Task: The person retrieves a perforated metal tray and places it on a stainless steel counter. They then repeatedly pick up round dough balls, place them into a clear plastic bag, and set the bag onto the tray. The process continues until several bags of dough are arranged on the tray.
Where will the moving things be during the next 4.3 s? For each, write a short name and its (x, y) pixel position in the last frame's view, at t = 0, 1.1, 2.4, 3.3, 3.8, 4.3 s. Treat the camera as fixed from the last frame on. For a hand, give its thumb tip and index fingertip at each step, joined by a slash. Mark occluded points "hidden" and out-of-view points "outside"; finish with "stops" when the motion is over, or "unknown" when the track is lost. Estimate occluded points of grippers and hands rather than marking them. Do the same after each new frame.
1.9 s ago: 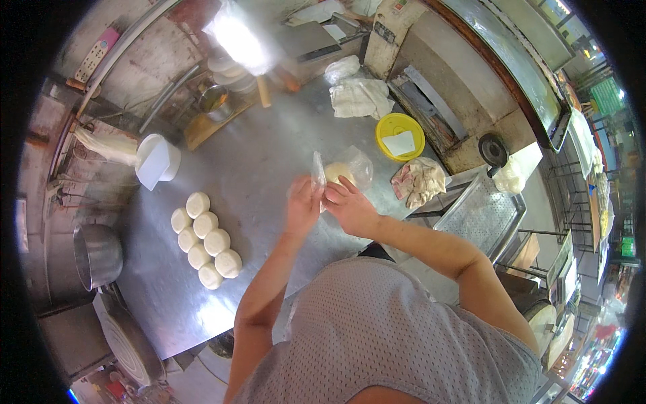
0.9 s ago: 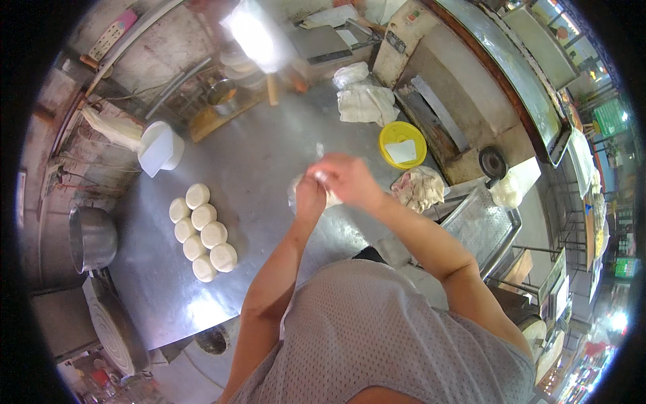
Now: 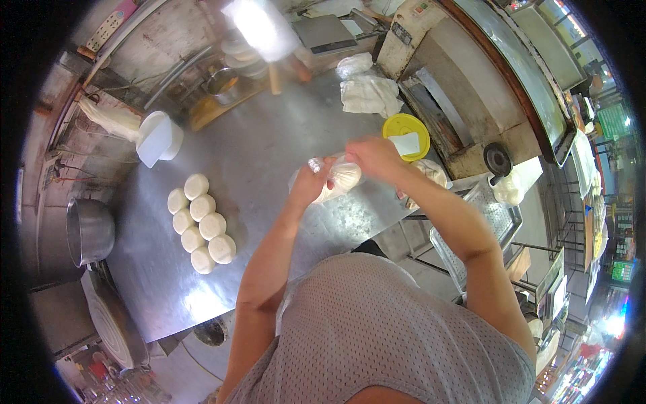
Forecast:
left hand: (329, 160)/(335, 167) (329, 181)/(337, 158) (334, 176)/(332, 177) (327, 170)/(330, 164) (328, 172)/(327, 174) (306, 188)/(307, 184)
right hand: (352, 157)/(352, 158) (326, 173)/(321, 168) (330, 167)/(336, 165) (336, 171)/(329, 167) (335, 172)/(332, 171) (335, 181)/(330, 178)

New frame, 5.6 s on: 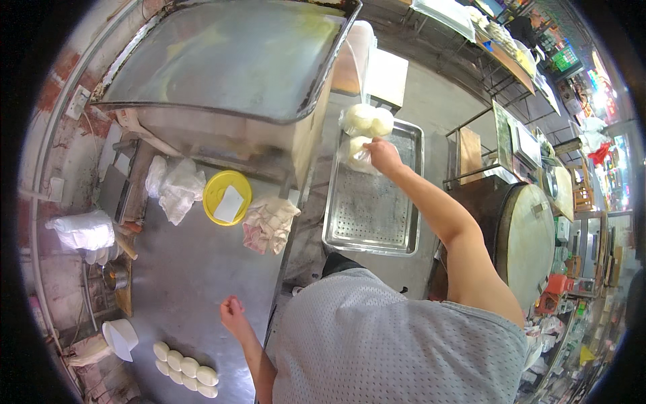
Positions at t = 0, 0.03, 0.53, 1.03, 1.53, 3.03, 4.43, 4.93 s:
clear plastic bag of dough balls: (365, 154) (364, 150) (363, 140) (366, 145) stops
empty clear plastic bag: hidden hidden hidden hidden hidden (103, 212) (176, 382) (178, 379)
left hand: (232, 299)/(234, 297) (233, 299)/(235, 298) (242, 296)/(244, 294) (243, 284)/(245, 282) (248, 300)/(249, 299) (212, 357)/(212, 355) (174, 398)/(155, 383) (173, 393)/(155, 378)
right hand: (372, 154)/(362, 148) (371, 150)/(361, 145) (373, 144)/(363, 134) (366, 183)/(358, 172) (327, 245)/(328, 244) (99, 207)/(104, 201) (175, 354)/(172, 356) (177, 356)/(183, 354)

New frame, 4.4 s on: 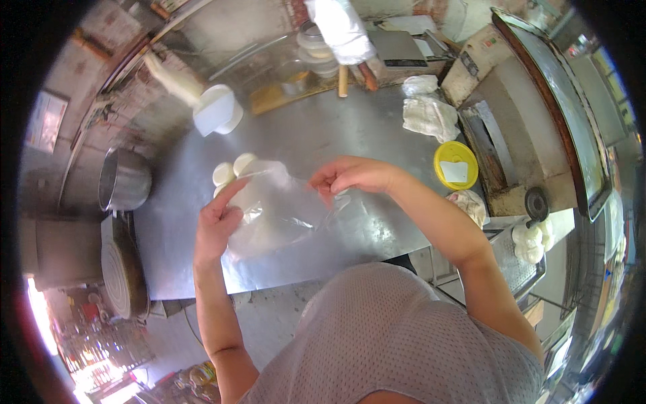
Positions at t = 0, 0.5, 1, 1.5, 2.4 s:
empty clear plastic bag: (275, 210) (272, 209) (301, 197) (318, 199) (324, 196)
left hand: (240, 215)/(244, 181) (237, 208)/(241, 176) (260, 186)/(258, 161) (319, 199)/(332, 196) (265, 204)/(264, 203)
right hand: (330, 194)/(308, 189) (315, 196)/(317, 202) (328, 188)/(335, 197) (333, 195)/(340, 199) (386, 177)/(385, 177)

